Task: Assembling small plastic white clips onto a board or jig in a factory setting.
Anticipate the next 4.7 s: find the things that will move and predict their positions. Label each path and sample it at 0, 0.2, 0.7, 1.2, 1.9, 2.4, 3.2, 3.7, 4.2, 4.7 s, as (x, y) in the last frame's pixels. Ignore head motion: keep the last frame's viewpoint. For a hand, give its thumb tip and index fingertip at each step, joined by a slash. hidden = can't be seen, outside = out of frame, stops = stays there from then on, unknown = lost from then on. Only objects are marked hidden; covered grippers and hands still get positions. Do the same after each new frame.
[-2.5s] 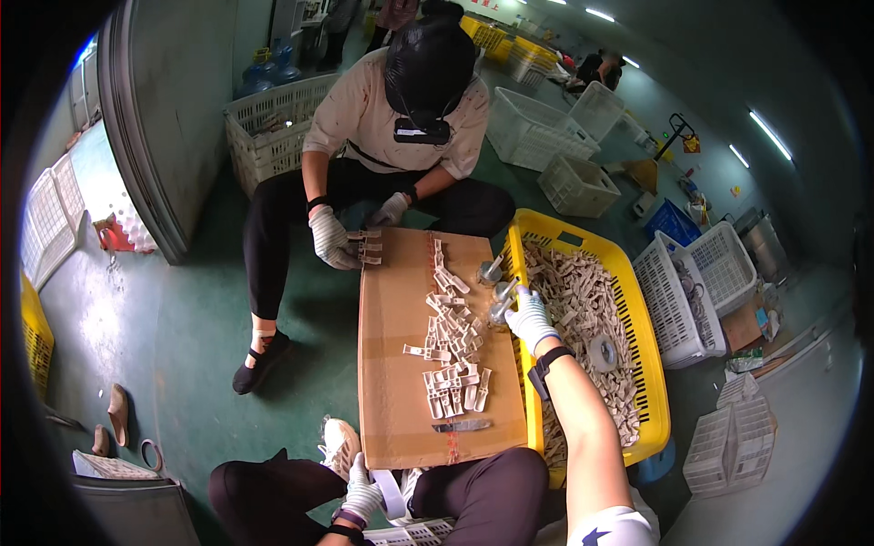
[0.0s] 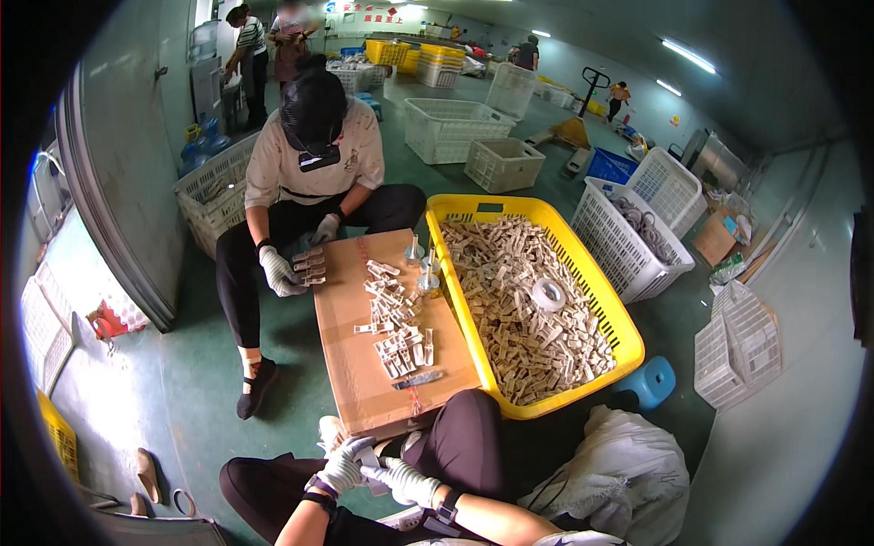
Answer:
left hand: (379, 471)/(372, 440) (381, 462)/(372, 434) (379, 461)/(376, 439) (377, 460)/(378, 442) (384, 461)/(383, 439) (382, 460)/(386, 441) (374, 440)/(380, 438) (377, 452)/(381, 441) (381, 458)/(381, 442) (377, 449)/(380, 440)

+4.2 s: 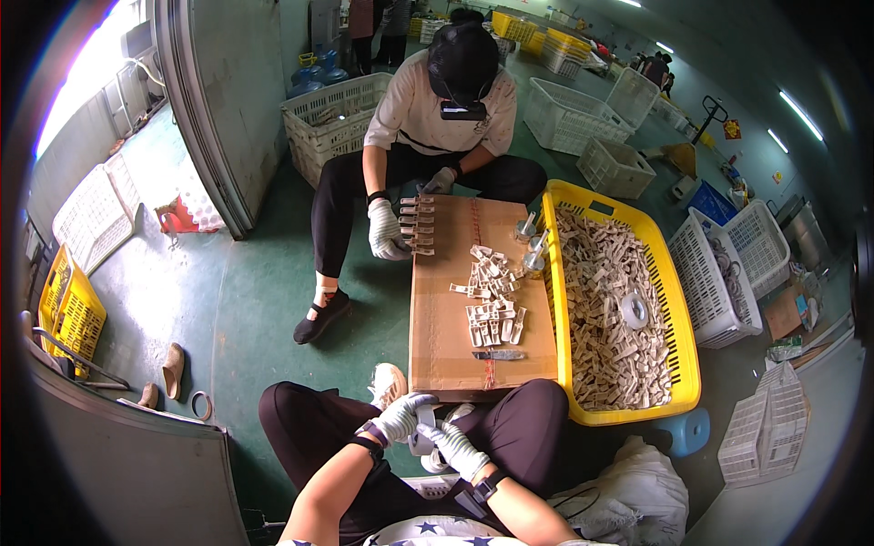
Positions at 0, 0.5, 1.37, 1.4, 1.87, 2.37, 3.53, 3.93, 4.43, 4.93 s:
left hand: (430, 420)/(437, 404) (431, 409)/(437, 402) (433, 399)/(435, 402) (432, 399)/(435, 402) (432, 400)/(437, 401) (432, 400)/(437, 401) (430, 421)/(437, 402) (431, 410)/(436, 398) (430, 403)/(435, 401) (434, 403)/(439, 400)
right hand: (424, 429)/(420, 428) (426, 426)/(421, 428) (424, 428)/(419, 427) (424, 428)/(418, 428) (425, 428)/(419, 427) (425, 428)/(418, 427) (424, 429)/(418, 428) (424, 429)/(418, 427) (425, 429)/(419, 428) (495, 372)/(496, 364)

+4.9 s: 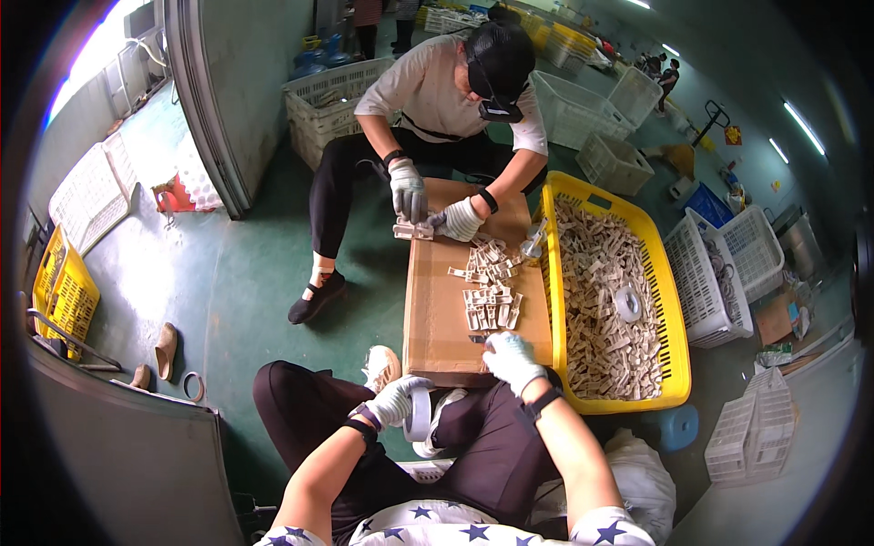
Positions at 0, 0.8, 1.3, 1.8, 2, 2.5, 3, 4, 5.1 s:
small metal knife: (483, 339) (481, 344) (479, 344) (477, 342) (479, 344) (477, 343) (475, 344) (474, 345) (459, 354)
right hand: (490, 356)/(491, 348) (488, 355)/(493, 351) (489, 355)/(489, 350) (487, 355)/(488, 351) (486, 356)/(489, 351) (486, 355)/(489, 351) (485, 356)/(488, 350) (483, 357)/(486, 353) (467, 365)/(471, 361)

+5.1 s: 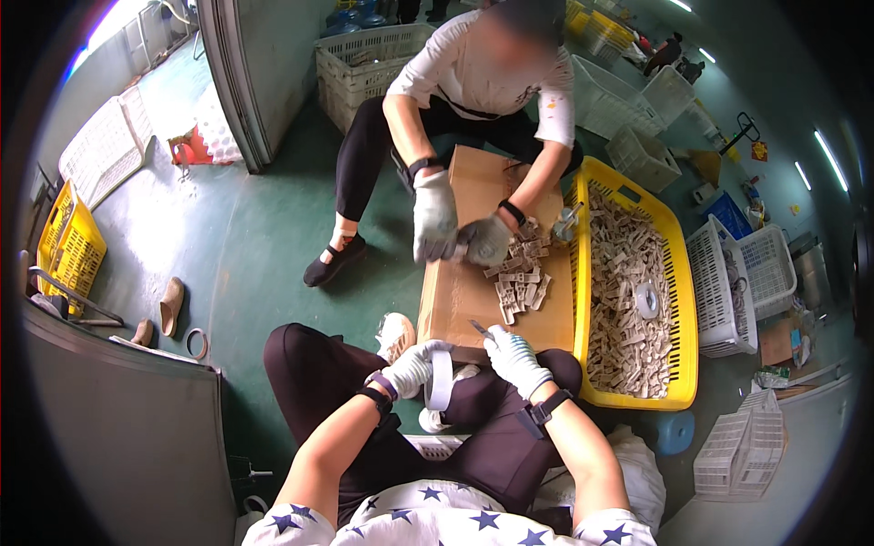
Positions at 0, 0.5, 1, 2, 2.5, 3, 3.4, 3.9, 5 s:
white tape roll: (438, 378) (441, 383) (444, 391) (433, 395) (436, 373) (453, 309) (493, 266) (466, 323) (468, 344)
small metal knife: (482, 330) (457, 344) (450, 347) (517, 322) (527, 331) stops
left hand: (442, 373)/(452, 355) (449, 360)/(454, 356) (448, 373)/(459, 358) (431, 380)/(448, 368) (443, 364)/(447, 341) (460, 267)/(462, 264) (500, 236)/(503, 211) (460, 169)/(436, 145) (473, 169)/(432, 151)
right hand: (490, 343)/(494, 339) (470, 347)/(472, 343) (466, 349)/(467, 347) (517, 334)/(524, 318) (435, 391)/(427, 378) (457, 344)/(446, 330) (503, 289)/(483, 266) (472, 351)/(455, 349) (474, 395)/(455, 372)

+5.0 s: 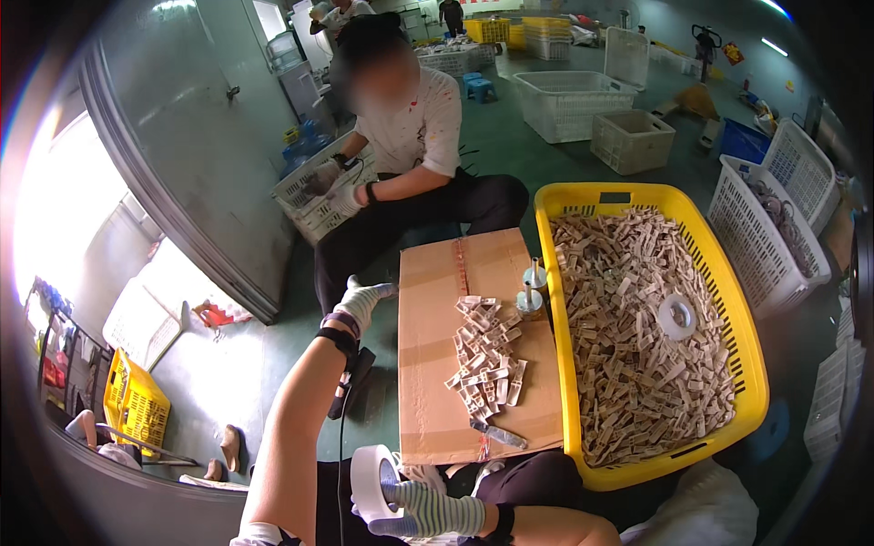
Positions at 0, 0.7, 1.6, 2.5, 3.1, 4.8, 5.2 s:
white tape roll: (374, 485) (376, 483) (412, 492) (432, 485) (425, 485) (427, 495) (429, 494)
left hand: (393, 285)/(359, 279) (390, 287)/(364, 288) (403, 478)/(396, 448) (425, 475)/(422, 449) (426, 479)/(427, 461) (440, 493)/(446, 472) (428, 483)/(439, 470)
right hand: (377, 530)/(368, 509) (378, 525)/(367, 502) (406, 494)/(405, 489) (429, 485)/(422, 483) (424, 483)/(419, 482) (458, 516)/(452, 511) (496, 442)/(506, 429)

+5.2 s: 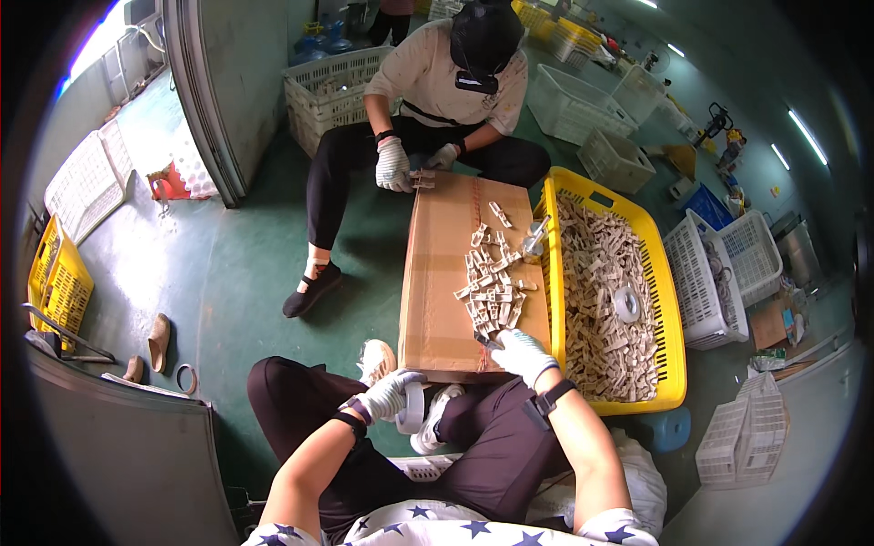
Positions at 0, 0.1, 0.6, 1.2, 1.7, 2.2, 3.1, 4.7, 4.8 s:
left hand: (408, 395)/(427, 381) (405, 394)/(426, 381) (413, 397)/(419, 380) (423, 385)/(422, 376) (420, 378)/(420, 374) (412, 385)/(413, 378) (418, 379)/(417, 372) stops

